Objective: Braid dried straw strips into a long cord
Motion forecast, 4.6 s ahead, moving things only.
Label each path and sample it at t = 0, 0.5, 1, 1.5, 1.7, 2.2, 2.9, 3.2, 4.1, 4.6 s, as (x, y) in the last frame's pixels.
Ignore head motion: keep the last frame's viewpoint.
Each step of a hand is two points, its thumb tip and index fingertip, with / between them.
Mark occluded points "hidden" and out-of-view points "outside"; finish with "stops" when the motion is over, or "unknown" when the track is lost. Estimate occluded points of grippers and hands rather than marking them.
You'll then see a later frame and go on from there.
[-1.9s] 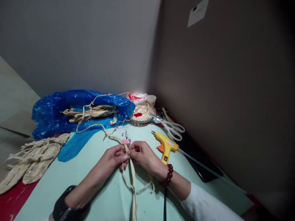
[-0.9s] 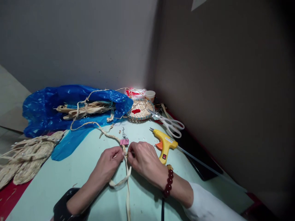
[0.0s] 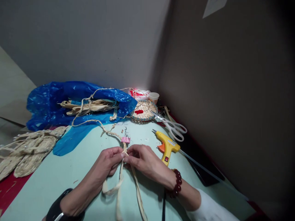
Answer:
left hand: (128, 152)/(126, 159) (127, 154)/(125, 163) (125, 157)/(126, 167) (120, 173)/(128, 166) (127, 172)/(130, 168) (131, 154)/(127, 161) (130, 156)/(124, 163) (129, 155)/(124, 163) (126, 157)/(122, 166) (125, 158)/(126, 165)
right hand: (127, 154)/(127, 159) (130, 152)/(127, 159) (130, 156)/(129, 161) (129, 156)/(129, 165) (130, 156)/(126, 161) (133, 155)/(129, 161) (133, 162)/(131, 164) (125, 171)/(124, 171) (125, 154)/(126, 162) (124, 157)/(126, 165)

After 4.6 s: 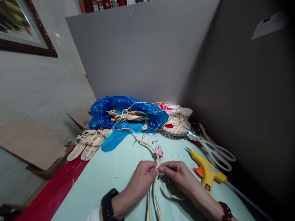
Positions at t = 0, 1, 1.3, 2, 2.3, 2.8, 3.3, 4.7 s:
left hand: (159, 169)/(160, 177) (163, 184)/(165, 196) (163, 168)/(161, 171) (164, 167)/(161, 176) (167, 170)/(161, 176) (164, 169)/(160, 175) (164, 171)/(160, 177) (169, 175)/(165, 171)
right hand: (158, 168)/(159, 177) (164, 169)/(159, 174) (164, 170)/(159, 174) (168, 171)/(166, 178) (169, 174)/(168, 178) (157, 183)/(159, 184) (163, 171)/(162, 178) (168, 173)/(165, 180)

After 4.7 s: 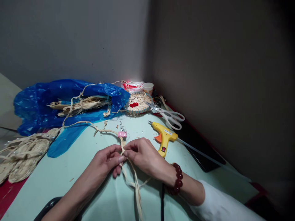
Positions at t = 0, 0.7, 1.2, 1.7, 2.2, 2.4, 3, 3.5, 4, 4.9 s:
left hand: (127, 156)/(127, 152) (126, 149)/(120, 159) (126, 150)/(120, 162) (126, 155)/(124, 166) (124, 156)/(122, 168) (122, 160)/(120, 174) (125, 161)/(121, 177) (124, 157)/(124, 162) (124, 153)/(119, 166) (124, 158)/(123, 165)
right hand: (128, 153)/(125, 162) (128, 154)/(129, 162) (122, 173)/(120, 173) (125, 156)/(124, 167) (127, 153)/(124, 160) (128, 154)/(127, 164) (128, 156)/(124, 163) (128, 155)/(127, 163) (132, 156)/(135, 165) (122, 161)/(127, 169)

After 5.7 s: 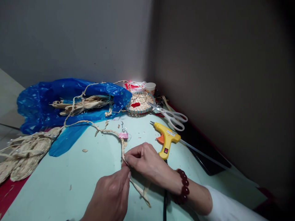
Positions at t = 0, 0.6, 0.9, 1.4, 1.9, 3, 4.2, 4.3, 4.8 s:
right hand: (132, 160)/(136, 171) (130, 158)/(126, 167) (130, 159)/(131, 167) (135, 164)/(133, 169) (129, 175)/(125, 178) (122, 149)/(122, 153) (124, 163)/(121, 172) (122, 164)/(119, 171) (124, 164)/(123, 168)

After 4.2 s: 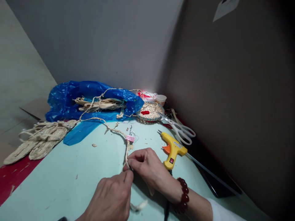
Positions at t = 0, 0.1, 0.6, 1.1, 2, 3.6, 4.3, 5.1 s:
left hand: (125, 184)/(131, 187) (124, 187)/(132, 187) (133, 161)/(131, 164) (135, 158)/(127, 166) (132, 161)/(127, 172) (137, 182)/(136, 195) (133, 168)/(130, 179) (131, 165)/(127, 179)
right hand: (130, 162)/(126, 170) (129, 163)/(125, 169) (131, 163)/(129, 167) (134, 164)/(135, 172) (125, 184)/(125, 188) (132, 168)/(142, 174) (134, 167)/(131, 174) (134, 179)/(132, 185)

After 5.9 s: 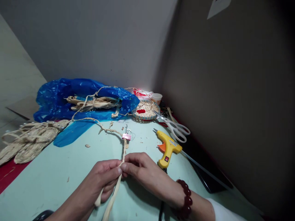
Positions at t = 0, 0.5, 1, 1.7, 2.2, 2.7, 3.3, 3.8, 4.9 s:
left hand: (127, 164)/(125, 175) (123, 170)/(121, 187) (124, 179)/(122, 190) (126, 165)/(122, 171) (124, 168)/(116, 180) (127, 165)/(121, 178) (125, 179)/(115, 200) (124, 181)/(122, 198) (125, 171)/(119, 184)
right hand: (122, 166)/(125, 178) (129, 164)/(131, 179) (125, 170)/(123, 184) (128, 174)/(130, 191) (124, 192)/(121, 194) (120, 167)/(121, 170) (130, 168)/(127, 179) (124, 174)/(122, 177) (119, 201)/(121, 202)

